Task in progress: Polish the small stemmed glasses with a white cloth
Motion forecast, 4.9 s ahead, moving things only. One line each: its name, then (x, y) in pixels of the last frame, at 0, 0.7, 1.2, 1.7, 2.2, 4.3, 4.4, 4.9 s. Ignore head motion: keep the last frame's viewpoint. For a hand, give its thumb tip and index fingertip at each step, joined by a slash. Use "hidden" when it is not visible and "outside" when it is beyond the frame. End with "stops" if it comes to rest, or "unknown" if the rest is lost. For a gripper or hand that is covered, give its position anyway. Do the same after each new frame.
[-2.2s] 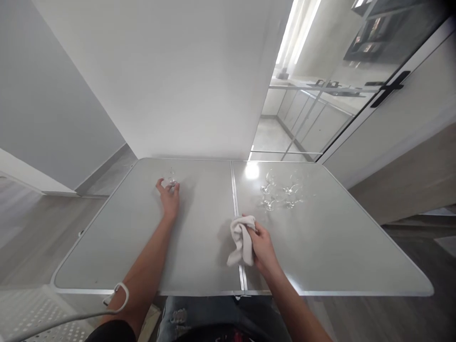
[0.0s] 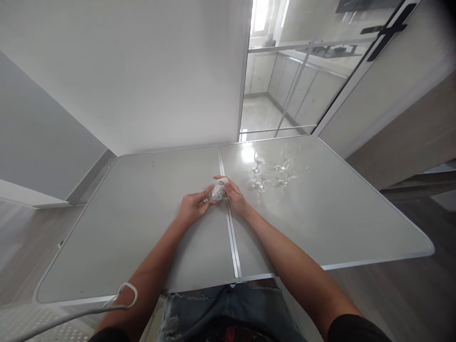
white cloth: (219, 190) (218, 191) (220, 189) (218, 193) (220, 188) hidden (216, 192) (218, 201)
small clear stemmed glass: (214, 194) (215, 194) (217, 192) (214, 198) (216, 193) (209, 186) (209, 188) (214, 196)
left hand: (214, 200)/(212, 188) (212, 199)/(212, 187) (214, 200)/(213, 187) (211, 197)/(216, 198) (213, 200)/(213, 186) (210, 199)/(196, 203) (209, 200)/(196, 204) (206, 207)/(209, 212)

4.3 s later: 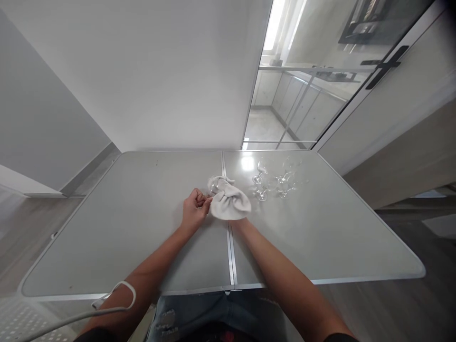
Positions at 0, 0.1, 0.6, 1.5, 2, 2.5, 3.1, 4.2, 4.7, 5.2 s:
white cloth: hidden (219, 195) (220, 204) (214, 200) (209, 195) (211, 217) (207, 215) (215, 194) (206, 209) (213, 199)
small clear stemmed glass: (213, 189) (212, 191) (215, 199) (214, 189) (203, 193) (200, 196) (194, 197) (185, 191) (195, 196) (198, 198)
left hand: (213, 201)/(199, 204) (212, 202)/(199, 205) (208, 209)/(210, 215) (212, 198)/(200, 206) (208, 199)/(206, 203) (199, 193)/(202, 182) (206, 198)/(197, 186) (197, 195)/(185, 183) (208, 205)/(195, 186) (208, 204)/(194, 189)

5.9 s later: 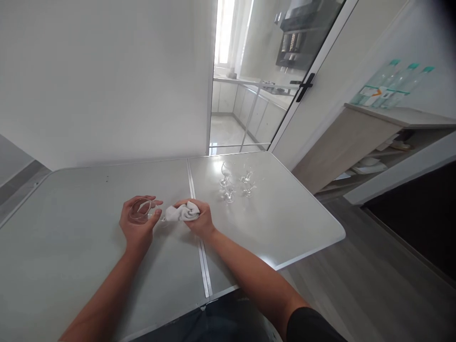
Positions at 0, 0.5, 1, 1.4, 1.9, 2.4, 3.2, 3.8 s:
white cloth: (182, 212) (174, 223) (187, 211) (232, 213) (252, 211) (216, 230) (204, 218) (208, 227)
small clear stemmed glass: (148, 211) (151, 212) (182, 206) (229, 203) (248, 202) stops
left hand: (163, 209)/(144, 199) (164, 216)/(151, 202) (152, 220)/(162, 200) (181, 214)/(170, 226) (180, 213)/(169, 223) (180, 213)/(168, 223) (186, 224)/(170, 233) (180, 241)/(161, 231)
right hand: (178, 217)/(179, 210) (164, 229)/(169, 218) (183, 212)/(181, 208) (224, 210)/(224, 214) (245, 205)/(246, 209) (207, 232)/(213, 227) (188, 206)/(195, 215) (190, 221)/(198, 223)

